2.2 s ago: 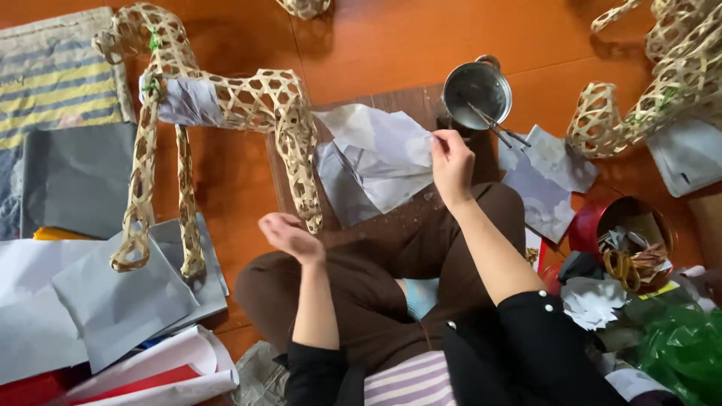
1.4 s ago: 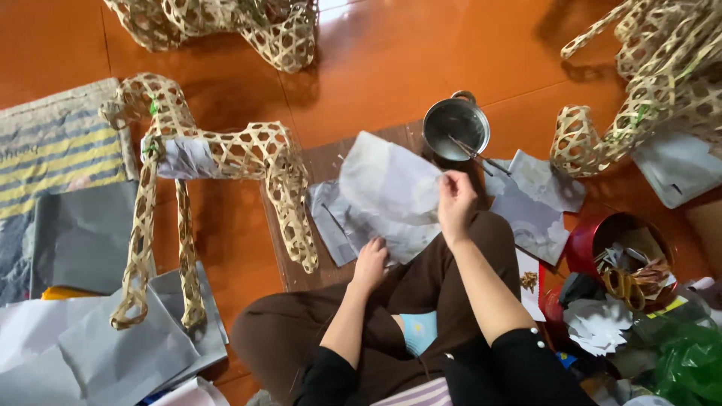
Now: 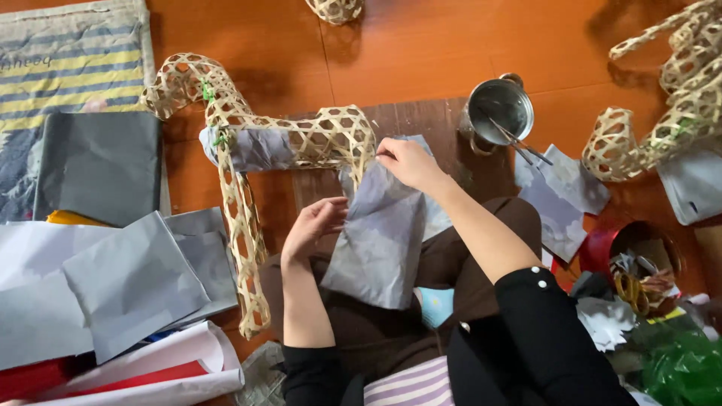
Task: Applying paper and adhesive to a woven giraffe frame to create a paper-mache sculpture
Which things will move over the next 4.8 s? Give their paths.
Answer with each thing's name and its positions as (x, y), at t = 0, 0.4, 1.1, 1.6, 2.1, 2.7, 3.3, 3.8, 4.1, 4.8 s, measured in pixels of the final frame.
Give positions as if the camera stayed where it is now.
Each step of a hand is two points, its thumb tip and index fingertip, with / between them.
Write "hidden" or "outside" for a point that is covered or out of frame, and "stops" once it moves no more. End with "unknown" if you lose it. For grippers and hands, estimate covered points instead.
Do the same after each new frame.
grey-lilac paper sheet: (379, 231) (372, 198) (362, 186) (361, 193) (355, 175) (362, 179) (370, 190) (361, 191) stops
pair of glue sticks (chopsticks): (519, 142) (519, 142) (519, 142) (519, 142) (519, 142) (519, 142) (519, 142) (511, 137) (502, 137) (493, 142)
left hand: (333, 201)/(345, 198) (337, 194)/(339, 191) (332, 180)/(332, 181) (329, 182)/(326, 180) (360, 178)/(345, 165) (372, 176)/(346, 165) (370, 177)/(366, 176) (355, 178)/(353, 178) (357, 175)/(356, 176) (351, 173)/(353, 176)
right hand: (380, 164)/(379, 161) (361, 129)/(367, 129) (349, 150)/(355, 127) (347, 165)/(379, 131) (349, 164)/(376, 145) (375, 232)/(376, 206) (389, 194)/(394, 189) (495, 157)/(505, 146) (513, 142)/(513, 140) (499, 164)/(500, 163)

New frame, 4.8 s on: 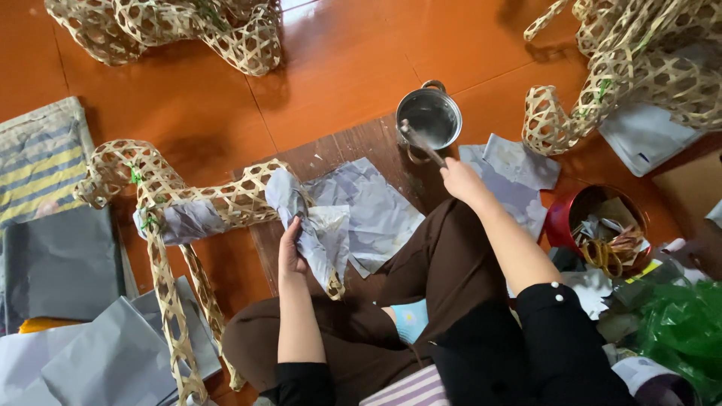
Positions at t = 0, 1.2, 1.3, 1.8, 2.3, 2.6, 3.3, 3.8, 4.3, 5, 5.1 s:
woven bamboo giraffe frame: (208, 206) (212, 200) (211, 200) (201, 197) (207, 201) (209, 204) (211, 204) (208, 201) (211, 203) (179, 172) (179, 172)
grey-lilac paper sheet: (310, 228) (314, 213) (312, 211) (306, 210) (312, 214) (311, 214) (300, 200) (295, 197) (302, 210) (253, 186) (253, 186)
pair of glue sticks (chopsticks): (429, 150) (368, 243) (370, 225) (416, 129) (439, 138) stops
left hand: (300, 215)/(305, 216) (294, 212)/(308, 203) (291, 211)/(307, 201) (288, 210)/(307, 198) (288, 212)/(307, 200) (298, 209)/(315, 207) (288, 210)/(309, 205) (271, 209)/(296, 202) (285, 211)/(292, 208) (260, 215)/(263, 206) (316, 225)/(319, 219)
right hand: (441, 169)/(443, 167) (397, 274)/(381, 253) (394, 257)/(383, 238) (413, 160)/(410, 147) (330, 198)/(337, 197) (320, 196)/(324, 196) (300, 220)/(296, 219) (291, 219)/(299, 218) (315, 259)/(322, 237) (364, 259)/(362, 235) (359, 249)/(361, 239)

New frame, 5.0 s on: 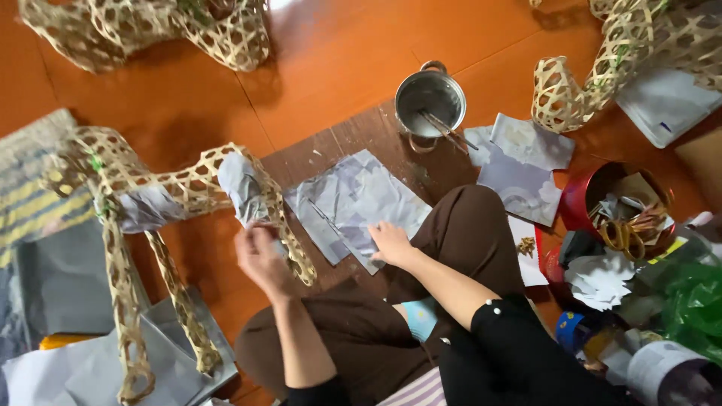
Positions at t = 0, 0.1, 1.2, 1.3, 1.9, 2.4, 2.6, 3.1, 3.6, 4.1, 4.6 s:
grey-lilac paper sheet: (367, 203) (367, 203) (367, 203) (367, 203) (367, 203) (367, 203) (367, 203) (367, 203) (351, 194) (347, 190) (338, 188)
pair of glue sticks (chopsticks): (448, 132) (448, 132) (448, 132) (448, 132) (448, 132) (448, 132) (448, 132) (448, 132) (430, 111) (431, 123) (418, 129)
small brown snack piece: hidden hidden (534, 235) (534, 235) (528, 229) (453, 235) hidden hidden hidden hidden hidden
left hand: (260, 229)/(262, 219) (320, 232)/(323, 226) (347, 237)/(344, 238) (349, 238)/(347, 238) (356, 228)/(351, 227) (348, 228)/(346, 231) (339, 232)/(335, 241) (342, 228)/(344, 231) (339, 222)/(327, 208) (335, 223)/(329, 215) (330, 225)/(323, 219)
right hand: (373, 258)/(370, 233) (367, 248)/(369, 237) (548, 226)/(548, 226) (535, 236)/(535, 233) (531, 226)/(532, 224) (449, 244)/(446, 230) outside outside (430, 131)/(435, 109) (438, 131)/(441, 131) (428, 151)/(419, 150)

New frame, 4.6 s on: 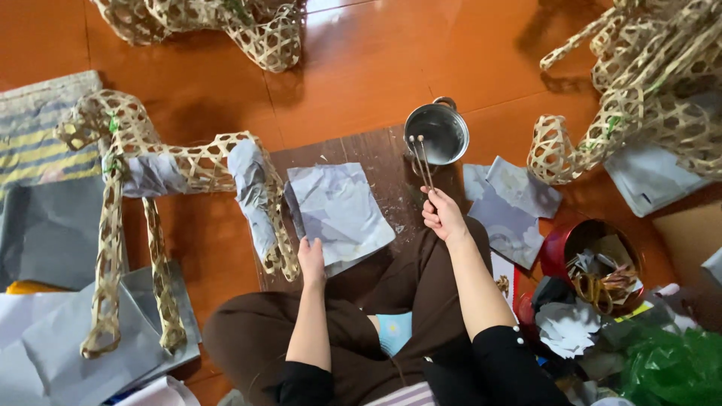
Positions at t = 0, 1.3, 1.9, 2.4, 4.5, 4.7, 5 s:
grey-lilac paper sheet: (338, 212) (338, 212) (338, 212) (338, 212) (337, 188) (334, 205) (351, 246)
pair of glue sticks (chopsticks): (423, 167) (347, 268) (309, 209) (357, 238) (446, 159) stops
left hand: (320, 242)/(314, 235) (327, 247)/(328, 246) (324, 249)/(326, 246) (321, 237)/(326, 239) (330, 242)/(332, 231) (338, 246)/(339, 237) (98, 331)/(87, 328)
right hand: (429, 189)/(421, 187) (375, 309)/(365, 277) (332, 229)/(328, 217) (382, 261)/(381, 255) (391, 200)/(386, 198) (395, 216)/(386, 216) (419, 239)/(413, 235)

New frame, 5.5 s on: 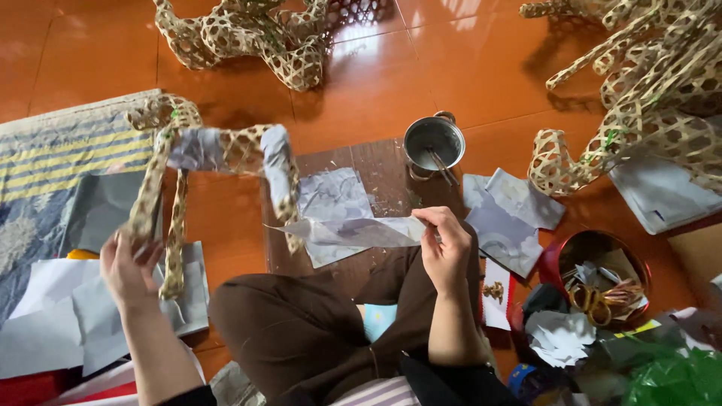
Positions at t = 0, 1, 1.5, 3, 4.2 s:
woven bamboo giraffe frame: (223, 149) (270, 144) (260, 156) (281, 171) (280, 172)
grey-lilac paper sheet: (276, 164) (358, 111) (352, 116) (363, 132) (363, 132)
grey-lilac paper sheet: (355, 231) (297, 252) (259, 238) (284, 212) (280, 223)
left hand: (127, 232)/(128, 231) (270, 195)/(281, 197) (287, 193)/(281, 194) (256, 188)/(249, 175) (251, 195)/(242, 193)
right hand: (430, 222)/(414, 215) (344, 200)/(344, 202) (310, 194)/(308, 204) (237, 188)/(239, 179) (261, 208)/(275, 204)

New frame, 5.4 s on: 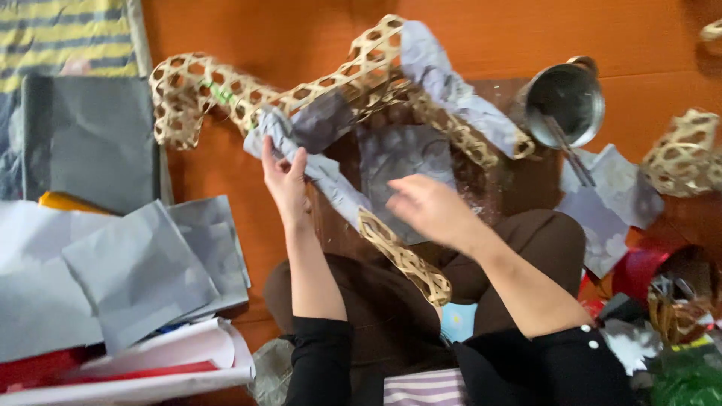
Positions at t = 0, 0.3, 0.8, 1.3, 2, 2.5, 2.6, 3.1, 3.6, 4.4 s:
woven bamboo giraffe frame: (310, 107) (311, 104) (314, 108) (303, 114) (319, 112) (331, 102) (327, 109) (329, 108) stops
grey-lilac paper sheet: (318, 171) (321, 171) (329, 164) (322, 166) (320, 162) (318, 150) (315, 154) (297, 145) stops
left hand: (299, 150)/(262, 142) (297, 145)/(260, 137) (305, 149)/(273, 150) (323, 179)/(315, 182) (325, 203)/(322, 197) (339, 164)/(338, 158) (341, 158)/(341, 154) (319, 156)/(320, 149) (299, 166)/(306, 154) (310, 165)/(323, 150)
right hand: (390, 208)/(384, 190) (368, 182)/(329, 204) (372, 148)/(346, 158) (349, 149)/(350, 136) (323, 203)/(334, 189) (346, 179)/(353, 172) (347, 194)/(349, 181) (297, 193)/(302, 164) (290, 153)/(291, 131) (307, 194)/(296, 146)

